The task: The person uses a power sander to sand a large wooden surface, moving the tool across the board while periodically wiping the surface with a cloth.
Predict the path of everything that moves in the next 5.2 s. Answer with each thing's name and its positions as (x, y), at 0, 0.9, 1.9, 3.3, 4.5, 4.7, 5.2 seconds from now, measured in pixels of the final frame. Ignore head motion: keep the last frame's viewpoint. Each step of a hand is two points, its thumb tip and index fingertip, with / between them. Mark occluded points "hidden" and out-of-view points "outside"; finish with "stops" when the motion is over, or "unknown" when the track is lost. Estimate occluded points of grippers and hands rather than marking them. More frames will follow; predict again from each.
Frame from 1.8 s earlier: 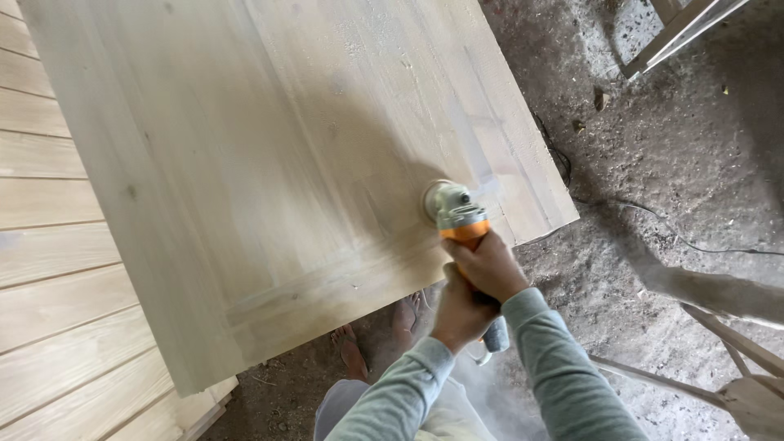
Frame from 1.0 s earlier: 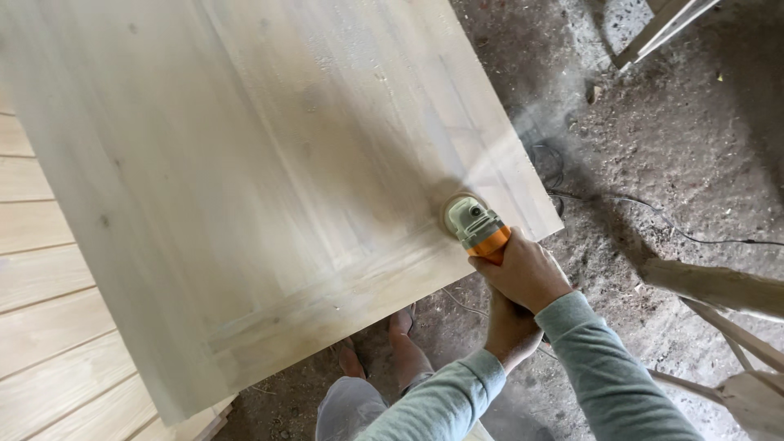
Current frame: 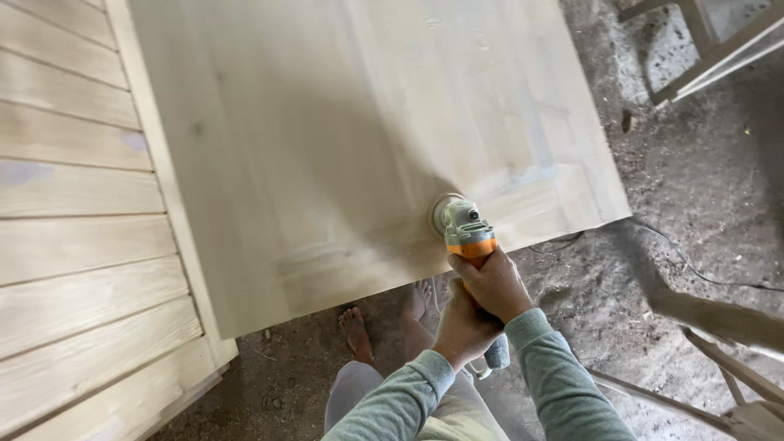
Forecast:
orange and grey power sander: (473, 250) (348, 270) (524, 245) (543, 276) (496, 265) (467, 270) (389, 280)
left hand: (516, 312)/(475, 285) (403, 317)/(390, 293) (583, 305)/(553, 279) (587, 346)/(552, 309) (525, 335)/(495, 298) (500, 336)/(472, 299) (425, 345)/(391, 312)
right hand: (453, 258)/(471, 255) (338, 288)/(364, 271) (506, 259)/(530, 249) (523, 284)/(544, 278) (479, 270)/(494, 267) (447, 276)/(465, 271) (367, 290)/(391, 281)

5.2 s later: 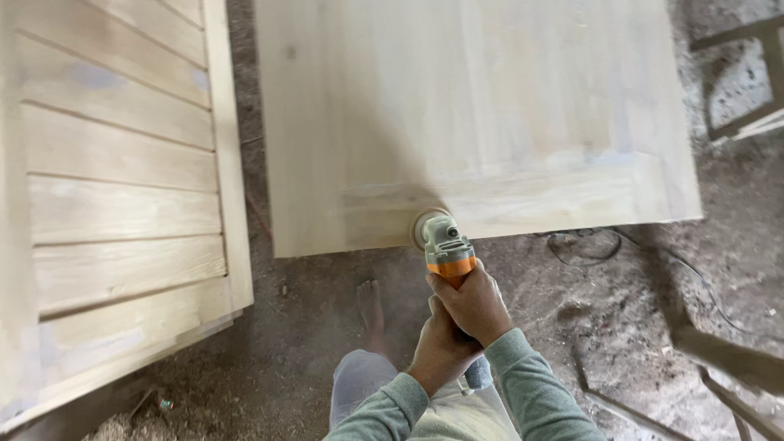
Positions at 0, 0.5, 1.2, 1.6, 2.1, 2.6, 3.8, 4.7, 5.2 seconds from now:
orange and grey power sander: (453, 267) (345, 281) (504, 263) (592, 250) (591, 236) (470, 247) (571, 299) (419, 305) (598, 341)
left hand: (496, 333)/(454, 301) (395, 331)/(375, 306) (568, 328)/(540, 293) (661, 322)/(626, 284) (632, 310)/(599, 279) (514, 318)/(473, 284) (604, 380)/(572, 335) (439, 381)/(411, 340) (391, 312)/(367, 279)
right hand: (432, 277)/(453, 269) (330, 300)/(363, 286) (488, 275)/(517, 269) (574, 261)/(600, 256) (569, 239)/(586, 240) (451, 256)/(473, 249) (550, 302)/(568, 303) (410, 319)/(432, 305) (583, 334)/(588, 341)

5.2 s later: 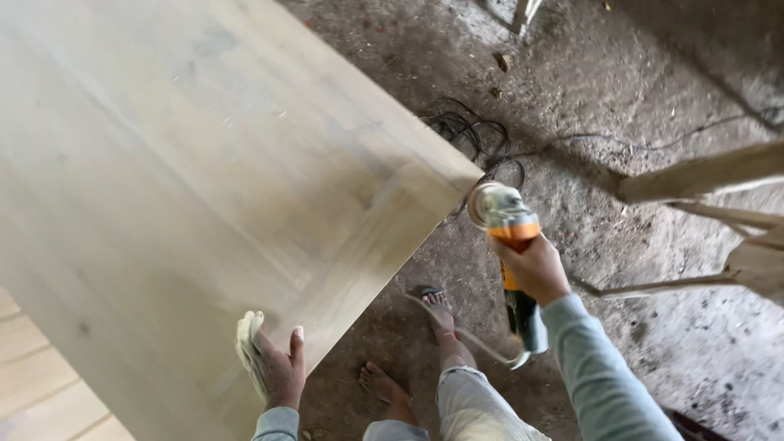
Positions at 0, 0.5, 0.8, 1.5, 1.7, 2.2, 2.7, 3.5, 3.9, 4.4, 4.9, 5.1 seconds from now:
orange and grey power sander: (514, 240) (448, 307) (442, 312) (426, 317) (420, 337) (408, 366) (382, 369) (371, 359) (455, 335) (505, 303) (522, 203) (501, 165)
left hand: (300, 328)/(258, 314) (306, 361)/(267, 354) (324, 363)/(289, 358) (321, 364)/(285, 356) (329, 335)/(291, 325) (340, 262)/(314, 246) (303, 275)/(318, 236) (276, 284)/(285, 240) (305, 334)/(275, 276) (252, 393)/(213, 327) (307, 340)/(239, 342) (302, 342)/(239, 371)
right hand: (495, 243)/(510, 243) (442, 306)/(441, 296) (444, 302)/(431, 297) (421, 310)/(414, 306) (418, 333)/(411, 327) (402, 367)/(399, 358) (375, 370)/(372, 360) (365, 358)/(362, 357) (451, 329)/(439, 329) (502, 298)/(484, 296) (523, 198)/(507, 197) (499, 159)/(483, 164)

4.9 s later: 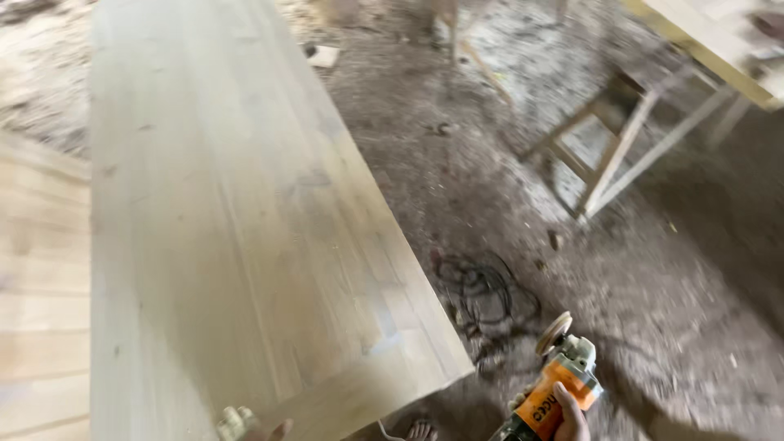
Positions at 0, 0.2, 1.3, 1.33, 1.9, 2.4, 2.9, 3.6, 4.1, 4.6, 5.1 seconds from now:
orange and grey power sander: (557, 391) (550, 347) (368, 263) (365, 265) (352, 352) (357, 320) (346, 263) (311, 169) (292, 154) (308, 248) (350, 368)
left hand: (313, 407)/(262, 376) (307, 406)/(247, 402) (396, 353)/(376, 375) (405, 340)/(381, 364) (379, 287)/(374, 346) (369, 257)/(366, 288) (360, 205)/(355, 233) (337, 116)/(326, 144) (329, 130)/(309, 160) (341, 212)/(323, 257) (372, 314)/(367, 353)
right hand: (560, 388)/(545, 376) (550, 341)/(534, 337) (362, 272)/(366, 270) (360, 276)/(364, 274) (367, 358)/(363, 339) (373, 324)/(355, 306) (357, 270)/(345, 252) (320, 177)/(316, 166) (295, 165)/(300, 163) (316, 261)/(314, 250) (363, 374)/(352, 357)

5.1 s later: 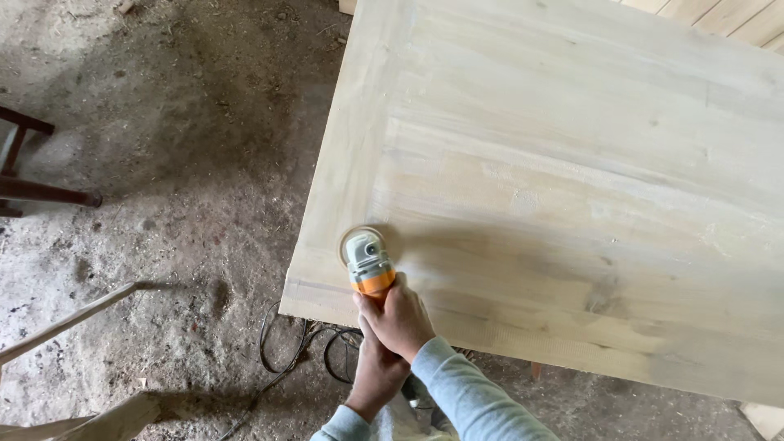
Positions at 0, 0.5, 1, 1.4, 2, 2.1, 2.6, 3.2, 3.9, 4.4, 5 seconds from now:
orange and grey power sander: (375, 283) (470, 302) (545, 314) (393, 256) (525, 269) (551, 277) (634, 304) (541, 276) (519, 297) (608, 319) (685, 320)
left hand: (416, 341)/(379, 308) (522, 364)/(487, 326) (572, 397)/(528, 337) (440, 311)/(404, 277) (578, 340)/(534, 294) (605, 350)/(558, 303) (663, 377)/(619, 317) (564, 345)/(524, 285) (568, 366)/(546, 344) (672, 398)/(643, 360) (693, 391)/(658, 333)
right hand: (362, 296)/(384, 286) (452, 311)/(477, 304) (521, 316)/(529, 317) (380, 268)/(405, 259) (508, 277)/(534, 277) (534, 283)/(559, 285) (617, 302)/(627, 305) (525, 275)/(534, 270) (509, 308)/(526, 299) (594, 327)/(611, 324) (669, 316)/(667, 317)

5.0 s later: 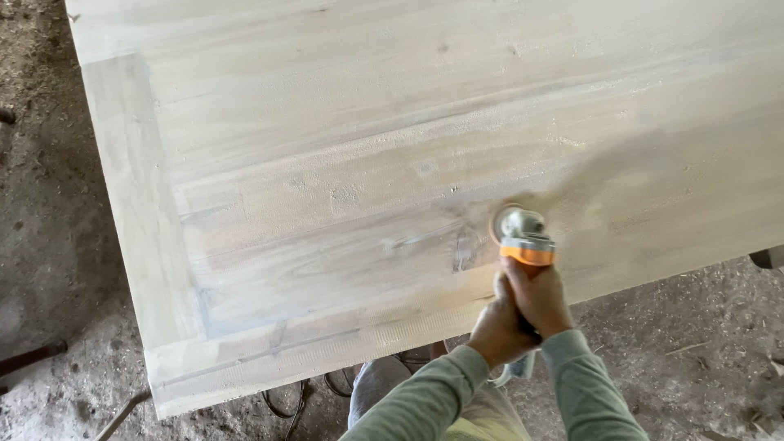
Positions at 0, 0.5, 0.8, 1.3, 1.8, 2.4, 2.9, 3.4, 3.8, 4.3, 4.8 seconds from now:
orange and grey power sander: (527, 257) (381, 281) (373, 270) (483, 231) (400, 244) (274, 284) (208, 318) (300, 300) (326, 294) (195, 332) (283, 321)
left hand: (545, 329)/(508, 281) (430, 329)/(389, 304) (431, 309)/(424, 303) (527, 297)/(480, 254) (429, 310)/(389, 266) (306, 340)/(270, 306) (267, 350)/(251, 333) (347, 348)/(319, 315) (351, 363)/(316, 318) (239, 378)/(206, 355) (333, 368)/(314, 337)
right hand: (510, 261)/(517, 258) (367, 296)/(387, 284) (367, 285)/(384, 269) (468, 240)/(483, 239) (381, 250)/(398, 242) (257, 294)/(287, 278) (189, 336)/(215, 315) (288, 314)/(318, 296) (306, 308)/(328, 294) (173, 351)/(206, 331) (266, 340)/(295, 319)

